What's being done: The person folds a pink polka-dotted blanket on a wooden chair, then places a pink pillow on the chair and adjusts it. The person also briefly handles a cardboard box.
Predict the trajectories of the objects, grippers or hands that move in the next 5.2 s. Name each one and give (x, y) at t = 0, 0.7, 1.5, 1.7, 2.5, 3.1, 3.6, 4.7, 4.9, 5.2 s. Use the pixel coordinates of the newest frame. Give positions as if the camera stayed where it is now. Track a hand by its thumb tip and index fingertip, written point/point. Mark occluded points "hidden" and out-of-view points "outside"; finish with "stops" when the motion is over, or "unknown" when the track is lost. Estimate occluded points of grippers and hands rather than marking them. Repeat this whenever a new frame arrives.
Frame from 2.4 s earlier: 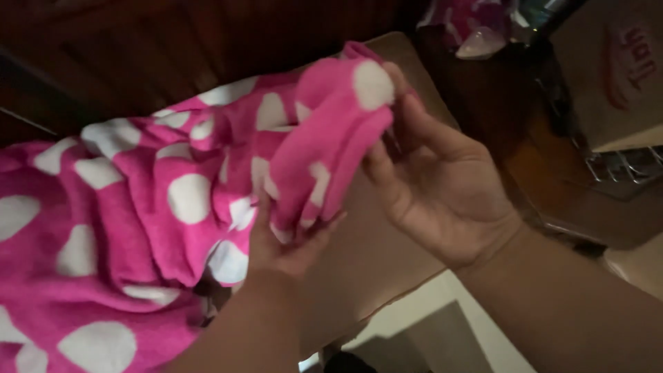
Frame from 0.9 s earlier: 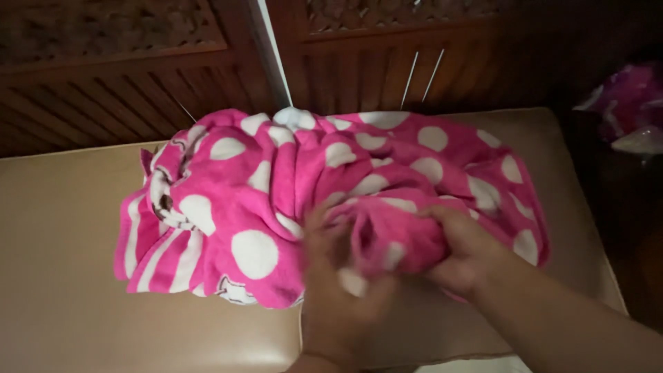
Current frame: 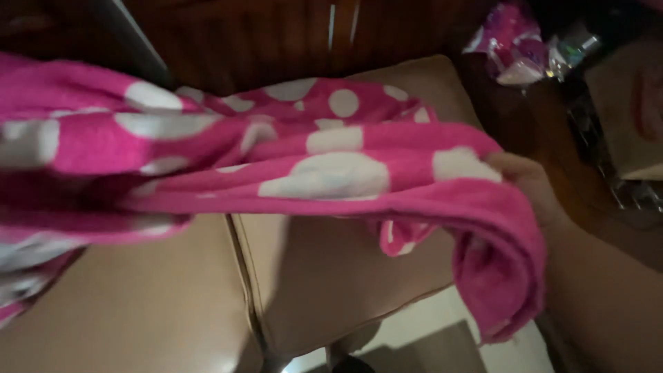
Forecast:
pink polka-dot blanket: (243, 161) (265, 190) (240, 174) (254, 181) (196, 136) (191, 156) (232, 154) (239, 156) (255, 143) (257, 130)
left hand: (35, 141)/(67, 148) (236, 205)/(245, 194) (173, 166)/(198, 148) (203, 152)/(211, 176) outside (50, 161)/(114, 153) (66, 109)/(116, 105) (56, 184)/(98, 163) (33, 187)/(92, 172) (10, 176)/(81, 167)
right hand: (481, 168)/(446, 185) (521, 203)/(499, 204) (427, 182)/(387, 223) (315, 164)/(291, 201) (335, 114)/(320, 120) (399, 82)/(389, 71) (470, 96)/(463, 91) (115, 132)/(106, 139) (107, 118)/(97, 126) (288, 42)/(256, 53)

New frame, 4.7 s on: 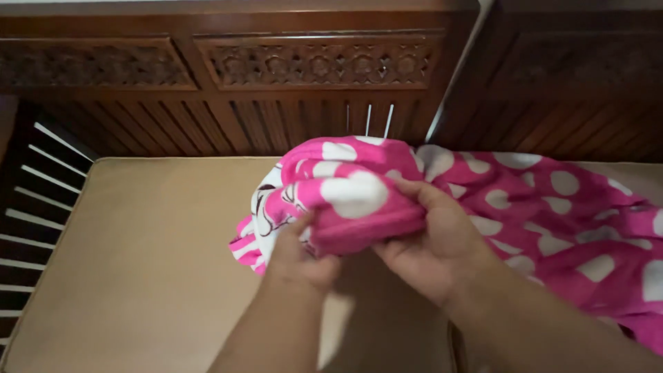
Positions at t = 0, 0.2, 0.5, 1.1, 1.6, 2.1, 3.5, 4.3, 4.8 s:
pink polka-dot blanket: (466, 212) (486, 206) (486, 196) (496, 214) (417, 243) (368, 262) (347, 256) (366, 287) (402, 282)
left hand: (308, 201)/(327, 192) (291, 199)/(315, 196) (291, 190)/(316, 192) (201, 210)/(204, 193) (228, 204)/(242, 186) (110, 224)/(145, 204) (218, 229)/(245, 260) (224, 215)/(244, 198) (214, 251)/(241, 234)
right hand: (403, 179)/(376, 180) (426, 172)/(392, 173) (555, 143)/(514, 144) (530, 215)/(527, 197) (329, 215)/(318, 220) (295, 279)/(294, 269) (237, 290)/(245, 296) (282, 227)/(267, 179) (328, 254)/(324, 224)

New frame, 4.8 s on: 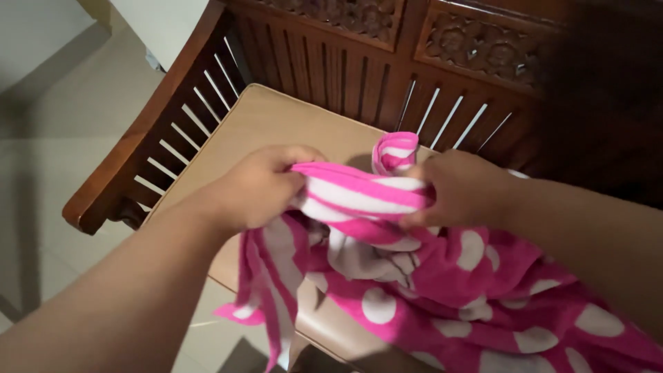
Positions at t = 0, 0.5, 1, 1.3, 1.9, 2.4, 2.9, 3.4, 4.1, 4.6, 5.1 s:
pink polka-dot blanket: (471, 285) (446, 273) (400, 269) (405, 259) (392, 246) (396, 259) (377, 253) (369, 266) (334, 229) (334, 233) (366, 265)
left hand: (301, 183)/(327, 178) (232, 182)/(259, 174) (225, 126)/(250, 125) (199, 151)/(219, 157) (66, 145)/(94, 143) (116, 179)/(118, 174) (78, 223)/(82, 218) (104, 240)/(121, 249) (158, 203)/(102, 179) (200, 205)/(166, 174) (275, 261)/(279, 236)
right hand: (403, 229)/(404, 201) (410, 169)/(413, 163) (362, 219)/(405, 180) (378, 178)/(408, 171) (424, 176)/(429, 155) (400, 165)/(407, 150) (414, 151)/(406, 159) (403, 148)/(394, 164) (280, 153)/(297, 110) (281, 175)/(289, 127) (326, 249)/(321, 227)

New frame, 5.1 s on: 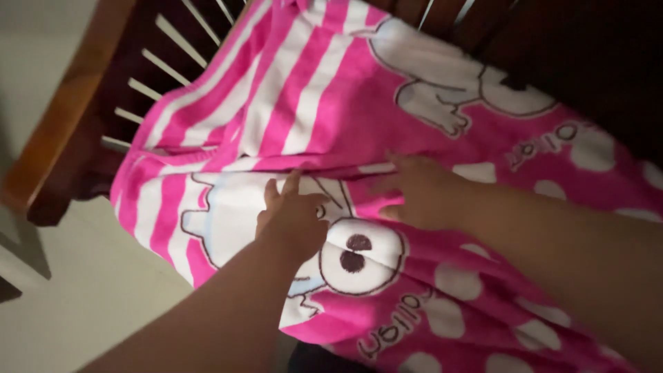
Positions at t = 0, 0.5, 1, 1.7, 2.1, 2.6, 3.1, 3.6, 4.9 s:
pink polka-dot blanket: (435, 238) (452, 243) (437, 263) (397, 259) (396, 246) (434, 254) (469, 244) (517, 274) (496, 224)
left hand: (322, 227)/(323, 196) (319, 225)/(285, 191) (272, 222)/(282, 189) (250, 208)/(251, 197) (160, 172)/(164, 131) (302, 287)/(310, 264) (358, 288)/(356, 283) (351, 313)/(356, 305) (490, 333)/(478, 318)
right hand: (386, 217)/(375, 187) (385, 241)/(389, 201) (365, 206)/(351, 187) (311, 200)/(304, 187) (300, 181)/(253, 131) (371, 294)/(367, 261) (414, 321)/(418, 309) (450, 364)/(448, 340) outside

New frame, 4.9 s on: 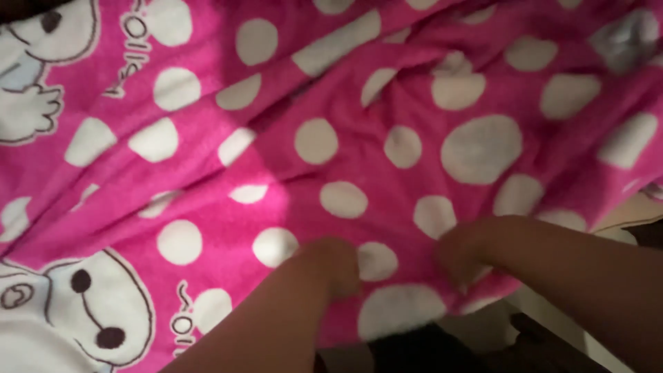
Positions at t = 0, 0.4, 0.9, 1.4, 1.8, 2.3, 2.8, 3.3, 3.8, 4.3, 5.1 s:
pink polka-dot blanket: (300, 155) (294, 153) (296, 175) (322, 184) (307, 179) (312, 193) (287, 181) (295, 218) (284, 201) (306, 161) (324, 102)
left hand: (355, 287)/(347, 270) (322, 227)/(321, 201) (263, 234)/(267, 210) (191, 220)/(181, 217) (188, 234)/(151, 207) (142, 177)/(110, 187) (142, 187)/(118, 154) (186, 231)/(124, 192) outside/(213, 317) outside/(277, 320) (484, 207)/(461, 168)
right hand: (459, 287)/(457, 276) (409, 247)/(395, 230) (370, 214)/(357, 194) (298, 189)/(286, 169) (276, 189)/(264, 143) (228, 138)/(227, 116) (223, 144)/(172, 94) (215, 191)/(181, 143) (328, 323)/(282, 275) (482, 293)/(435, 246) (662, 172)/(634, 116)

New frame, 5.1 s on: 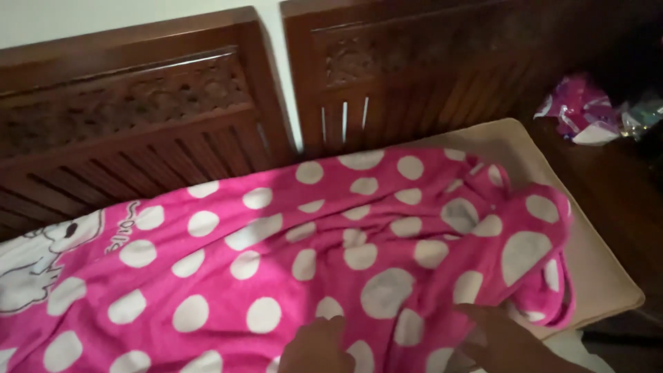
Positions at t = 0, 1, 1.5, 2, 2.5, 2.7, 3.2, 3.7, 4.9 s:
pink polka-dot blanket: (254, 275) (345, 282) (336, 279) (330, 280) (326, 274) (333, 269) (368, 269) (373, 262) (380, 231)
left hand: (340, 357)/(337, 326) (454, 289)/(438, 252) (488, 335)/(485, 312) (456, 297)/(455, 277) (463, 290)/(458, 267) (465, 286)/(458, 258) (484, 268)/(471, 220) (472, 283)/(460, 254) (409, 204)/(398, 179)
right hand: (463, 348)/(453, 303) (523, 230)/(508, 232) (520, 303)/(508, 279) (521, 295)/(515, 290) (496, 283)/(493, 277) (490, 275)/(484, 276) (491, 175)/(489, 152) (522, 278)/(514, 261) (468, 201)/(461, 180)

